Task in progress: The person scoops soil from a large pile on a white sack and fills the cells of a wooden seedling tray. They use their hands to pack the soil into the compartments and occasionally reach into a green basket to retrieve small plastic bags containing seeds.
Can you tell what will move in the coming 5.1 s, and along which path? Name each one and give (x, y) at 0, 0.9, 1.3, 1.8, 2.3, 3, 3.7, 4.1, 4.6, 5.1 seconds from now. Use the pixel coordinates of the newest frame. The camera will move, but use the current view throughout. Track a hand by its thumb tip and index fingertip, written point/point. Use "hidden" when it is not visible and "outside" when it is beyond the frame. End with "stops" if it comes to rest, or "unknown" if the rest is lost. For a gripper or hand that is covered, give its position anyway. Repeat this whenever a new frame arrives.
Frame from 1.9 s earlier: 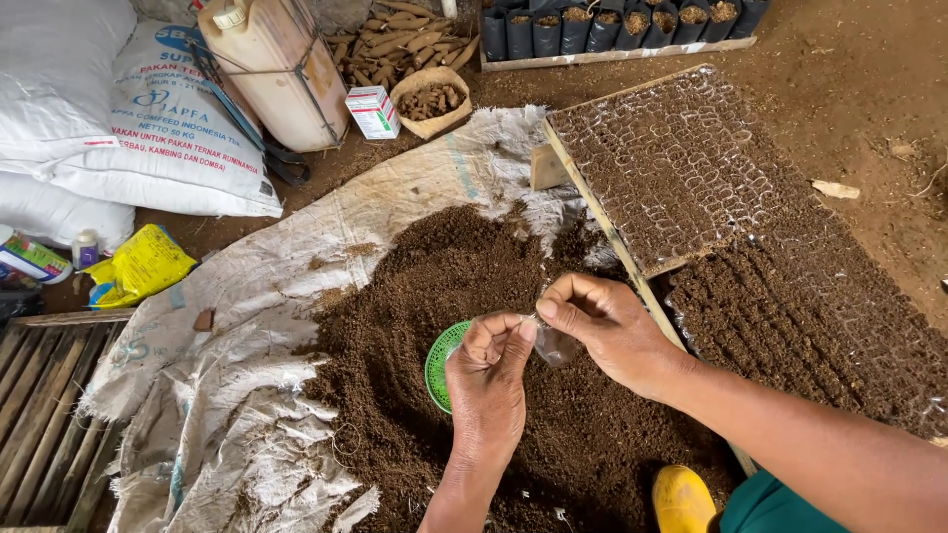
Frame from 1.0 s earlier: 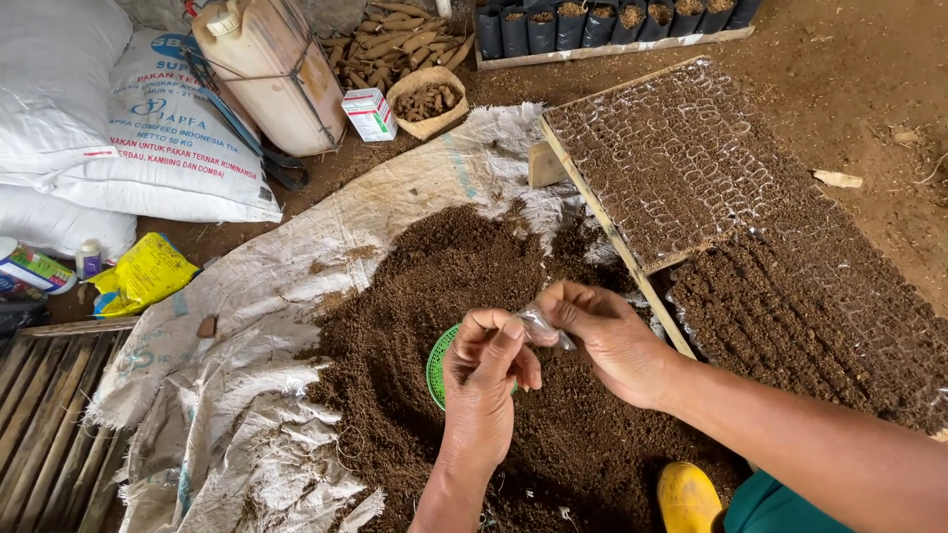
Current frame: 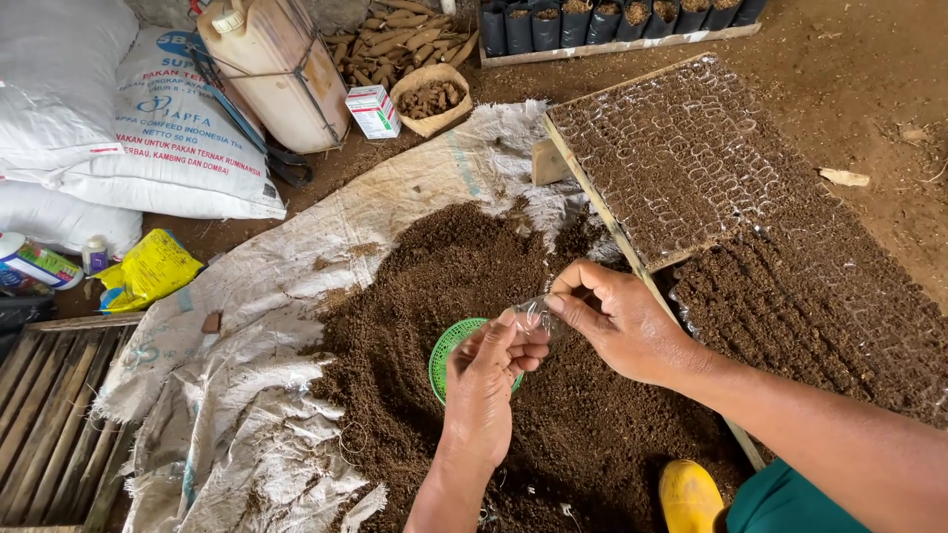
small clear plastic seedling bag: (530, 320) (546, 319) (544, 318) (465, 332) (436, 348) (448, 365) (587, 414) (590, 424) (597, 431) (595, 434)
left hand: (510, 318)/(535, 322) (497, 327)/(538, 297) (487, 333)/(546, 316) (448, 391)/(477, 341) (422, 400)/(440, 362) (449, 413)/(456, 371) (598, 473)/(598, 424) (599, 460)/(599, 451) (604, 440)/(597, 441) (583, 459)/(596, 451)
right hand: (552, 304)/(554, 311) (565, 296)/(563, 299) (561, 293)/(557, 294) (564, 335)/(560, 319) (566, 430)/(577, 387) (586, 434)/(594, 420) (589, 304)/(587, 321) (604, 321)/(592, 342) (618, 317)/(617, 361) (631, 318)/(620, 365)

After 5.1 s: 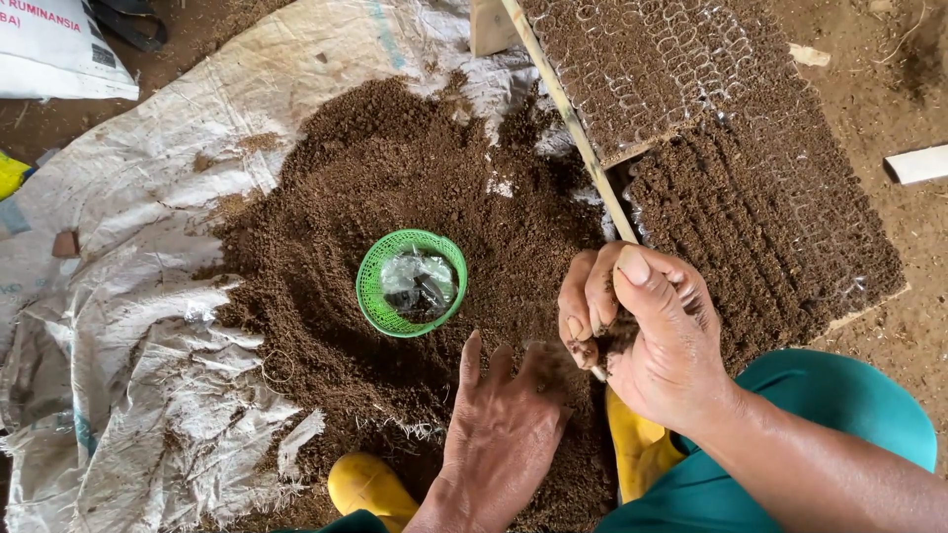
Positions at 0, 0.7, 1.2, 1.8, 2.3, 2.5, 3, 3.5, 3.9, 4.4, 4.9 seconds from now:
small clear plastic seedling bag: (548, 366) (548, 360) (549, 370) (523, 339) (512, 347) (509, 343) (510, 344) (516, 361) (520, 359) (513, 366) (508, 361)
left hand: (535, 394)/(549, 384) (535, 394)/(547, 395) (545, 392)/(554, 380) (525, 372)/(532, 327) (510, 369)/(516, 342) (499, 358)/(503, 363) (490, 365)/(497, 359) (498, 375)/(505, 370) (508, 366)/(505, 359) (465, 327)/(534, 364) (462, 316)/(504, 339)
right hand: (627, 272)/(600, 325) (633, 289)/(598, 337) (625, 309)/(577, 335) (562, 326)/(519, 313) (528, 360)/(509, 345) (526, 353)/(508, 338) (521, 353)/(494, 323) (530, 361)/(512, 363) (546, 360)/(553, 366) (542, 383)/(556, 383) (537, 396)/(540, 394)

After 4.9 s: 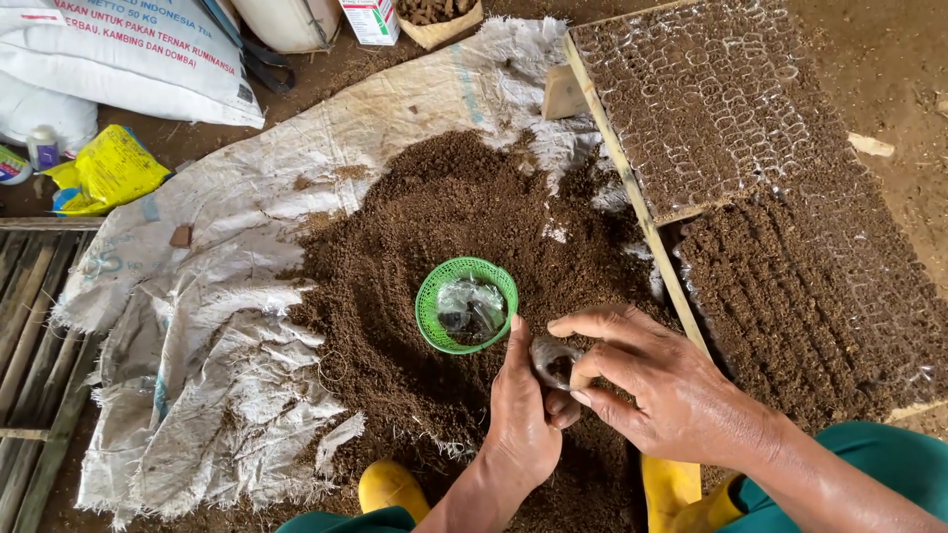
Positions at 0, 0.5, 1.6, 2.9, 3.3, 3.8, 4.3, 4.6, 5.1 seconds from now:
small clear plastic seedling bag: (555, 363) (542, 365) (465, 380) (513, 341) (526, 340) (559, 367) (577, 380) stops
left hand: (518, 320)/(552, 349) (501, 323)/(554, 359) (420, 343)/(481, 368) (480, 305)/(527, 328) (495, 303)/(536, 324) (522, 323)/(570, 346) (537, 332)/(583, 364) stops
right hand: (581, 390)/(583, 390) (576, 374)/(559, 344) (629, 526)/(606, 508) (563, 344)/(534, 352) (566, 348)/(536, 329) (623, 273)/(615, 312) (614, 261)/(622, 316) (602, 265)/(608, 322) (616, 268)/(615, 333)

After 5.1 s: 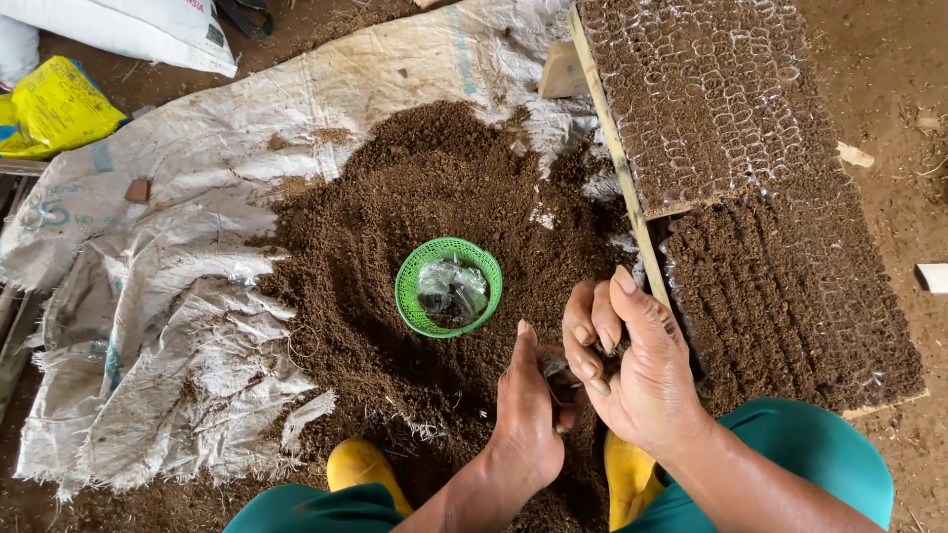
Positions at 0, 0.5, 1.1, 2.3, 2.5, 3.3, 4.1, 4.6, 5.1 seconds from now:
small clear plastic seedling bag: (558, 376) (560, 377) (525, 346) (529, 340) (521, 339) (524, 324) (508, 336) (503, 332) (532, 331)
left hand: (522, 325)/(561, 363) (522, 324)/(564, 363) (483, 298)/(533, 326) (481, 296)/(536, 320) (484, 294)/(522, 333) (473, 297)/(533, 304) (455, 285)/(523, 301) (463, 290)/(502, 339) (479, 300)/(536, 307)
right hand: (620, 278)/(612, 345) (616, 284)/(608, 347) (587, 363)/(552, 331) (570, 340)/(555, 309) (544, 364)/(541, 322) (546, 352)/(549, 293) (532, 366)/(520, 307) (533, 380)/(523, 321) (545, 354)/(547, 304)

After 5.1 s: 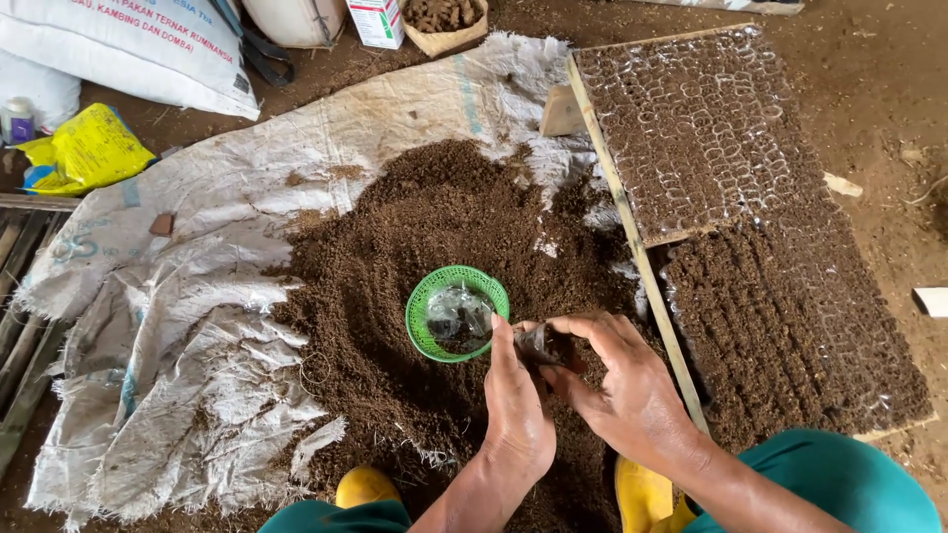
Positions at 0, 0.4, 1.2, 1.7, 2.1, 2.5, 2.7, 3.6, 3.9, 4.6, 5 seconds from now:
small clear plastic seedling bag: (544, 348) (566, 361) (775, 406) (708, 377) (701, 384) (705, 382) (704, 384) (707, 389) (722, 401) (711, 401) (712, 404)
left hand: (494, 319)/(546, 326) (515, 332)/(581, 339) (455, 380)/(467, 389) (439, 414)/(444, 433) (442, 420)/(442, 435) (465, 419)/(458, 434) (467, 426)/(463, 437) (459, 440)/(447, 444) (462, 442)/(453, 444) (468, 444)/(458, 447) (472, 448)/(463, 448)
right hand: (557, 371)/(557, 323) (558, 380)/(556, 334) (768, 412)/(758, 401) (707, 383)/(702, 366) (695, 387)/(693, 372) (701, 385)/(694, 374) (698, 386)/(695, 383) (705, 396)/(697, 390) (766, 384)/(746, 382) (714, 416)/(706, 408) (728, 418)/(712, 408)

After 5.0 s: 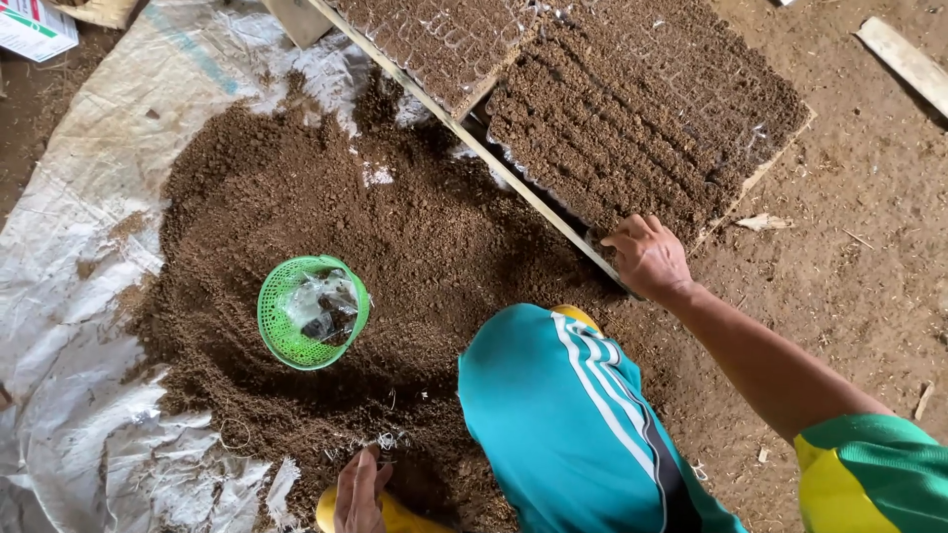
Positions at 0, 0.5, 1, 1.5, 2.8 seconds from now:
left hand: (363, 454)/(372, 446) (364, 451)/(372, 446) (367, 450)/(375, 447) (369, 456)/(376, 449) (378, 471)/(375, 456)
right hand: (622, 243)/(606, 242) (601, 247)/(583, 230) (623, 234)/(603, 228) (634, 236)/(604, 230) (632, 282)/(635, 249)

